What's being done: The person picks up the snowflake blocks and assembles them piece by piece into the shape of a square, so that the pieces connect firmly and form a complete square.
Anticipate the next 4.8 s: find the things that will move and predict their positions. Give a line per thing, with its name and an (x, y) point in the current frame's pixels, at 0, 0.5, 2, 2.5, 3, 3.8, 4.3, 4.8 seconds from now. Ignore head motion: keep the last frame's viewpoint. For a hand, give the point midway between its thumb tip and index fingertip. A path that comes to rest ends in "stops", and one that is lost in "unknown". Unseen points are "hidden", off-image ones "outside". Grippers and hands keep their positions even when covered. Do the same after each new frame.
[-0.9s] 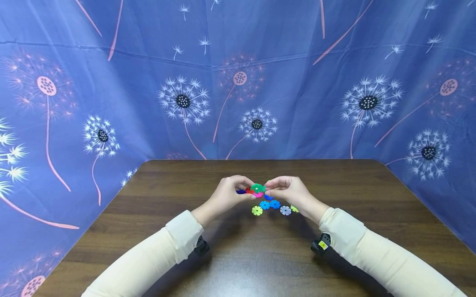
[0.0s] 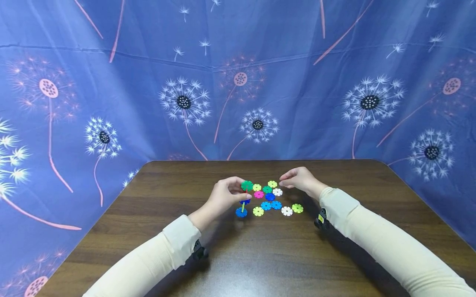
white snowflake block: (277, 192) (277, 191) (273, 192) (262, 190) (256, 191) (255, 193) stops
right hand: (285, 183) (283, 192) (279, 192) (267, 190) (262, 190) stops

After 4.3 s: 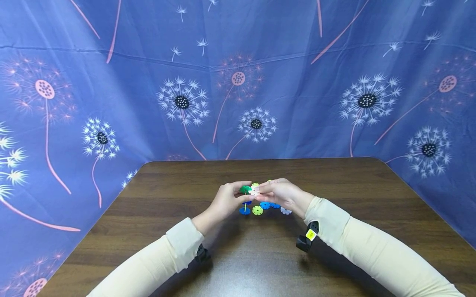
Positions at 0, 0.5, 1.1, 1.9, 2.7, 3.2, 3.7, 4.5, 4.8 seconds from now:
light blue snowflake block: (275, 205) (275, 205) (275, 205) (275, 205) (275, 204) (276, 203) (273, 197) (265, 192) (262, 193)
right hand: (260, 191) (259, 191) (258, 191) (272, 193) (280, 205) (281, 204) (277, 196) (268, 192) (266, 193)

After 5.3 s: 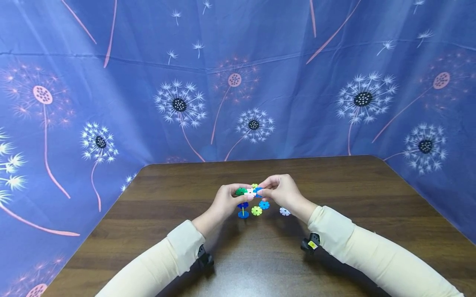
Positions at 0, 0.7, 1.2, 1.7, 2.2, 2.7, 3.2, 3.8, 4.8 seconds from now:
yellow-green snowflake block: (294, 206) (294, 206) (294, 206) (294, 206) (294, 206) (295, 205) (296, 206) (295, 200) (271, 196)
right hand: (263, 193) (264, 195) (279, 194) (297, 201) (302, 209) (301, 209) (303, 210) (299, 202) (276, 194)

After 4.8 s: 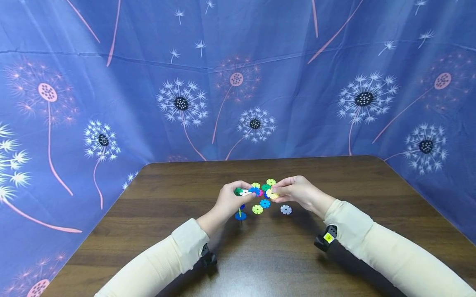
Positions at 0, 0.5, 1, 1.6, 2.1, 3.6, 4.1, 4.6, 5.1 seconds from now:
yellow-green snowflake block: (272, 194) (263, 192) (262, 192) (262, 194) (264, 194) stops
white snowflake block: (286, 210) (286, 210) (286, 210) (286, 210) (286, 210) (285, 210) (286, 210) (287, 209) (284, 199)
right hand: (277, 192) (268, 190) (267, 190) (266, 190) (267, 191) (288, 210) (290, 214) (291, 211) (289, 201)

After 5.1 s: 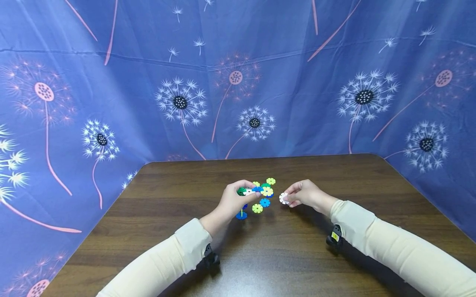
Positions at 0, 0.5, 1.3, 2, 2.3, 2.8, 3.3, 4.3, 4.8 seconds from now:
white snowflake block: (284, 198) (281, 192) (275, 188) stops
right hand: (289, 201) (286, 192) (280, 189) stops

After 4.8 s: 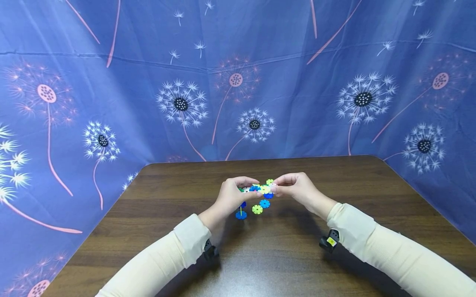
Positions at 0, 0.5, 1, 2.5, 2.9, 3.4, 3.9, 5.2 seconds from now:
multicolored snowflake block assembly: (244, 203) (244, 204) (245, 205) (249, 211) stops
white snowflake block: (246, 190) hidden hidden (241, 210) (242, 210) stops
light blue snowflake block: (254, 189) (252, 188) (250, 187) (245, 204) stops
yellow-green snowflake block: (264, 190) (262, 187) (259, 185) hidden hidden (246, 198) stops
white snowflake block: (272, 188) (269, 185) (267, 183) (249, 189) (248, 191) stops
yellow-green snowflake block: (270, 181) hidden hidden (270, 182) (270, 182) (272, 183) (271, 182) (257, 192)
left hand: (265, 190) (272, 189) (269, 187) (253, 193) (253, 195) (253, 195) (251, 194) (249, 193)
right hand: (277, 188) (273, 186) (272, 184) (276, 177) (275, 182) (277, 184) (277, 181) (262, 191)

